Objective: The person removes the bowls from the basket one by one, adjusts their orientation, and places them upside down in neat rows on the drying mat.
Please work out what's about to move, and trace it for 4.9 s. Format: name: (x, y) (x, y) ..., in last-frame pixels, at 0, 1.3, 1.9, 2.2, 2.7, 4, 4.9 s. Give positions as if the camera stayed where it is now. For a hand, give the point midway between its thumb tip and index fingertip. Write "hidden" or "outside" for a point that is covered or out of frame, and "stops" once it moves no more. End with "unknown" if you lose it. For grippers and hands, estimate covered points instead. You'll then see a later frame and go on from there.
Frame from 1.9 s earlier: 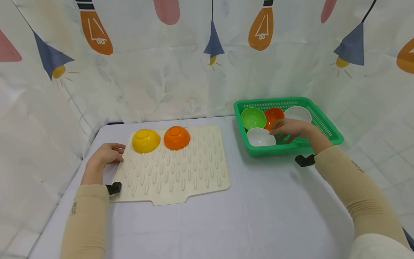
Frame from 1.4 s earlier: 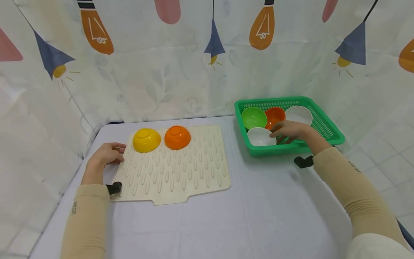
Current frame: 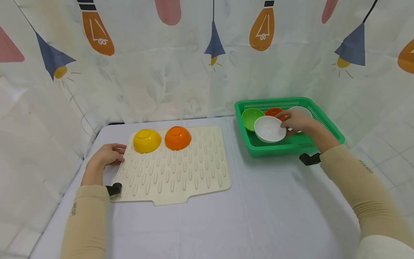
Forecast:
small white bowl: (270, 129) (220, 130) (205, 145) (204, 149) (205, 148) (204, 147) (203, 145)
left hand: (115, 155) (115, 155) (115, 155) (115, 155) (114, 136) (185, 140) (184, 138)
right hand: (272, 122) (224, 125) (209, 139) (208, 143) (208, 143) (208, 141) (208, 138)

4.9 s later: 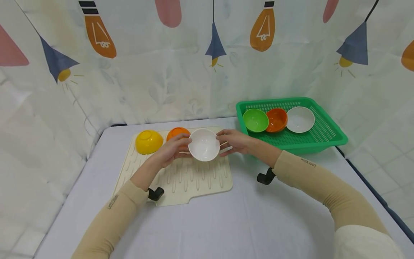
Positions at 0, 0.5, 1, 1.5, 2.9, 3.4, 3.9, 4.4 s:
small white bowl: (204, 145) (201, 142) (204, 147) (207, 150) (206, 148) (203, 147) (205, 139) (207, 136)
left hand: (185, 139) (186, 143) (192, 155) (194, 159) (196, 152) (193, 150) (195, 142) (198, 138)
right hand: (209, 138) (206, 136) (202, 134) (203, 141) (204, 142) (199, 145) (200, 138) (203, 134)

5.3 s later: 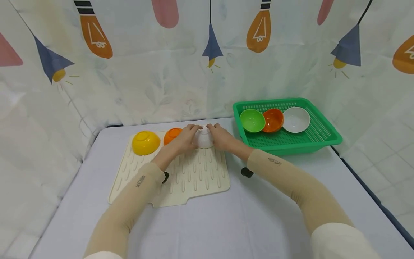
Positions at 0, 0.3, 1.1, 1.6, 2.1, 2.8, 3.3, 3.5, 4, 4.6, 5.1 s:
large white bowl: (296, 120) (296, 120) (296, 120) (296, 120) (296, 120) (296, 120) (294, 119) (292, 120) (294, 120) (301, 115) (293, 108)
left hand: (193, 138) (188, 140) (144, 137) (120, 147) (115, 157) stops
right hand: (204, 134) (206, 135) (231, 118) (257, 103) (282, 98) (294, 101) (297, 108) (298, 112) (302, 113) (310, 105) (301, 101)

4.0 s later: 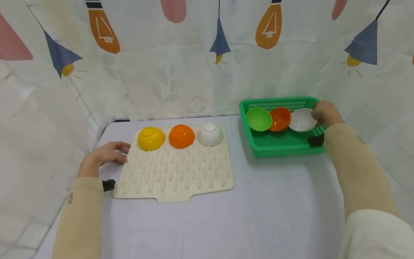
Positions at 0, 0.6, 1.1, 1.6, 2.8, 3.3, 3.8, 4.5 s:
large white bowl: (303, 120) (310, 115) (302, 107) (276, 108) (219, 138) (212, 149) (214, 151) (213, 155)
right hand: (311, 112) (320, 105) (311, 101) (281, 102) (224, 131) (217, 142) (218, 145) (218, 149)

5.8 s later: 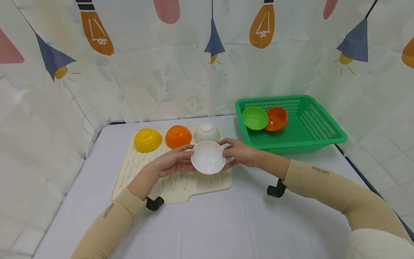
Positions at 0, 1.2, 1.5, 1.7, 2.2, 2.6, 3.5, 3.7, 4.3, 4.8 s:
large white bowl: (208, 158) (203, 157) (205, 157) (206, 157) (208, 159) (209, 160) (208, 161) (204, 160) (196, 161) (178, 159)
left hand: (189, 152) (187, 161) (190, 165) (191, 167) (195, 169) (198, 171) (201, 166) (198, 165) (187, 163) (168, 162)
right hand: (213, 152) (210, 150) (209, 150) (209, 149) (207, 153) (208, 155) (208, 151) (205, 153) (195, 158) (175, 161)

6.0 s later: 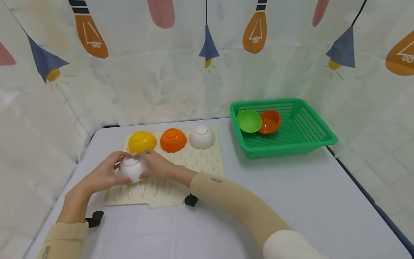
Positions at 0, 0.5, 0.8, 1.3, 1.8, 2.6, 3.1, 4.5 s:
left hand: (123, 171) (123, 173) (121, 171) (112, 162) (108, 164) stops
right hand: (127, 169) (132, 169) (142, 170) (166, 170) (193, 152) (239, 104) (249, 108) (254, 113)

